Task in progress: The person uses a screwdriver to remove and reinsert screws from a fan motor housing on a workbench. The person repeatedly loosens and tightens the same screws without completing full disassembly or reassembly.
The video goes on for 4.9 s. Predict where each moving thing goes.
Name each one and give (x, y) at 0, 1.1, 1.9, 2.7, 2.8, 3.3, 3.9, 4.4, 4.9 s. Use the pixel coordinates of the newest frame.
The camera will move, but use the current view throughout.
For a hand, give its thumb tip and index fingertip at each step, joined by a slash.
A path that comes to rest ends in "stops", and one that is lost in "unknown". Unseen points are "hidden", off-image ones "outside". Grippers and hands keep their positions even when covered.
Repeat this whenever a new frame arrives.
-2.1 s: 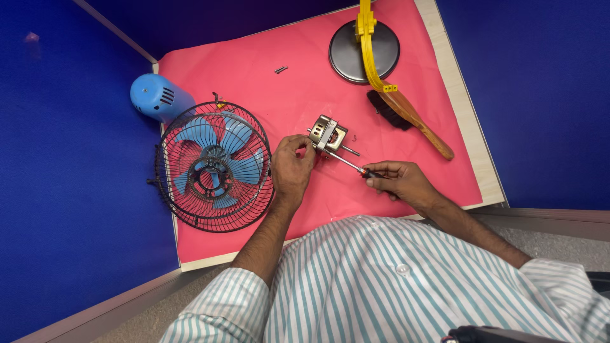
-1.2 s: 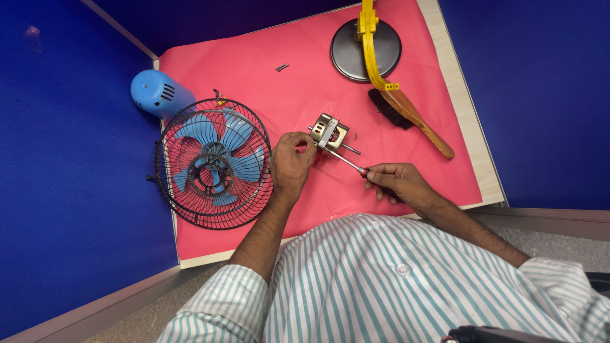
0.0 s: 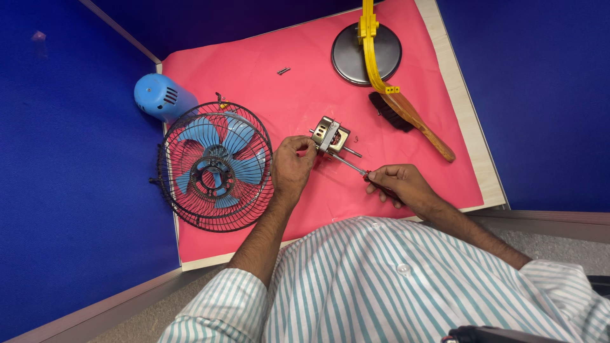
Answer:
screwdriver with black and red handle: (366, 174) (367, 175) (368, 176) (365, 155) (365, 152) stops
left hand: (314, 145)/(313, 146) (324, 157)/(316, 147) (322, 157)/(313, 148) (325, 132)/(313, 125) (325, 132)/(314, 127) (320, 133)/(313, 126) stops
right hand: (373, 175)/(369, 182) (377, 175)/(372, 182) (369, 189)/(370, 180) (370, 173)/(374, 157) (373, 163)/(373, 156) (373, 164)/(374, 153) (372, 169)/(372, 153) (373, 169)/(378, 154) (374, 168)/(379, 154)

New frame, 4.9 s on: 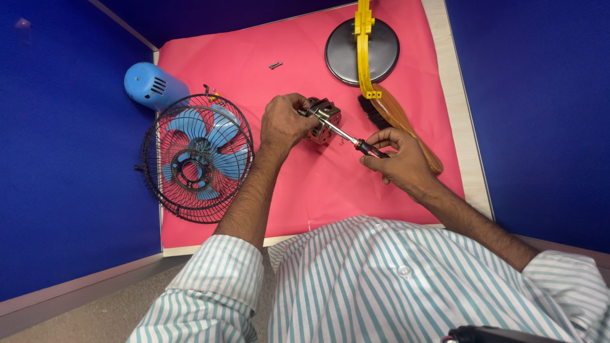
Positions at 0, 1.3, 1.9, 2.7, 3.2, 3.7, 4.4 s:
right hand: (363, 162)/(369, 148) (370, 147)/(368, 153) (372, 143)/(366, 157) (374, 163)/(379, 149) (377, 163)/(383, 149) (380, 158)/(382, 150) (376, 164)/(379, 149)

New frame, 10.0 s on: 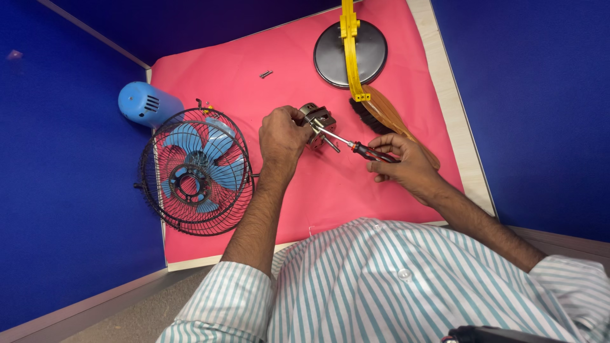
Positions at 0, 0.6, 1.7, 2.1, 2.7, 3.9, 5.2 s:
screwdriver with black and red handle: (355, 146) (356, 143) (357, 147) (352, 151) (351, 152) (348, 158) (345, 155)
right hand: (370, 166)/(370, 149) (375, 158)/(374, 144) (372, 155)/(370, 154) (364, 168)/(367, 152) (367, 163)/(365, 154) (365, 169)/(364, 162) (358, 161)/(355, 163)

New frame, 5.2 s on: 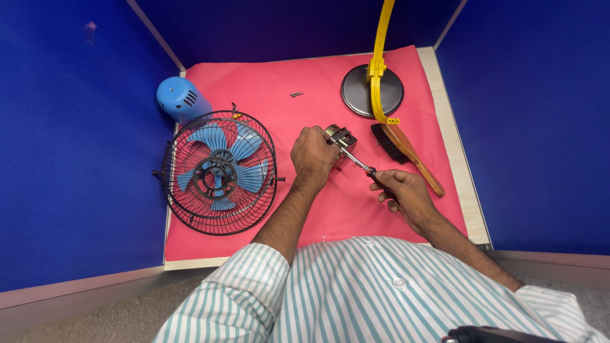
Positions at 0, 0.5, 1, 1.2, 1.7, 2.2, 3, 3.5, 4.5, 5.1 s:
right hand: (380, 176)/(374, 179) (377, 184)/(373, 183) (375, 186)/(374, 179) (380, 179)/(374, 181) (384, 174)/(376, 180) (381, 174)/(375, 180) (377, 183)/(379, 170) stops

